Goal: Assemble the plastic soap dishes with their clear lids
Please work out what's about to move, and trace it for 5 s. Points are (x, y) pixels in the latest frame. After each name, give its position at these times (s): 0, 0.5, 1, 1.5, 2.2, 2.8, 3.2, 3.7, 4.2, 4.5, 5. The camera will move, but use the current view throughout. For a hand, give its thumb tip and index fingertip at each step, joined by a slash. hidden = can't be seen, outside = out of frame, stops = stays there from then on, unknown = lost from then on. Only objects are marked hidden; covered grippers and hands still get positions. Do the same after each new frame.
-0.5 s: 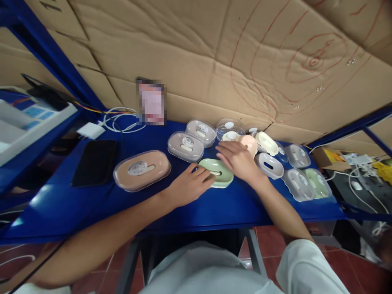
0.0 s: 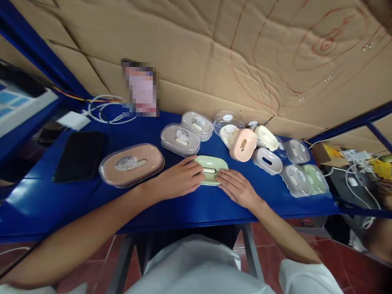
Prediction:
green soap dish tray: (210, 170) (211, 173) (210, 174) (210, 171) (213, 173) (199, 117) stops
clear plastic lid: (228, 123) (228, 122) (220, 161) (211, 167) (213, 170) (200, 112) stops
peach soap dish tray: (243, 145) (243, 145) (243, 145) (243, 145) (243, 145) (243, 145) (226, 182) (213, 169) (220, 159) (215, 170) (215, 175)
cream soap dish base: (228, 134) (228, 134) (228, 134) (228, 134) (228, 134) (228, 134) (228, 134) (221, 152) (221, 174) (218, 183) (217, 188)
left hand: (199, 183)/(198, 182) (205, 185)/(214, 174) (205, 184)/(213, 178) (202, 184)/(203, 178) (203, 189)/(204, 179) (205, 186)/(209, 180) (211, 199)/(218, 189) (208, 184)/(210, 180) (210, 173)/(219, 168) (204, 186)/(212, 180) (202, 188)/(205, 186)
right hand: (221, 188)/(213, 181) (222, 131)/(222, 133) (232, 175)/(226, 176) (220, 186)/(214, 169) (219, 190)/(217, 171) (214, 140)/(221, 119) (228, 204)/(221, 190) (232, 173)/(227, 170) (228, 178)/(226, 165) (225, 186)/(221, 173) (221, 193)/(214, 182)

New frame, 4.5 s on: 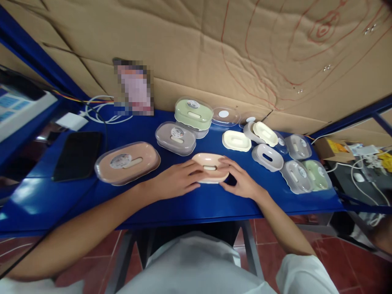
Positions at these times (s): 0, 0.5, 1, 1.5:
clear plastic lid: (224, 115) (224, 115) (225, 115) (236, 173)
left hand: (200, 183)/(207, 177) (198, 185)/(201, 183) (200, 188)/(205, 183) (199, 186)/(199, 186)
right hand: (221, 183)/(216, 170) (217, 190)/(209, 179) (232, 120)/(234, 107) (239, 194)/(241, 179)

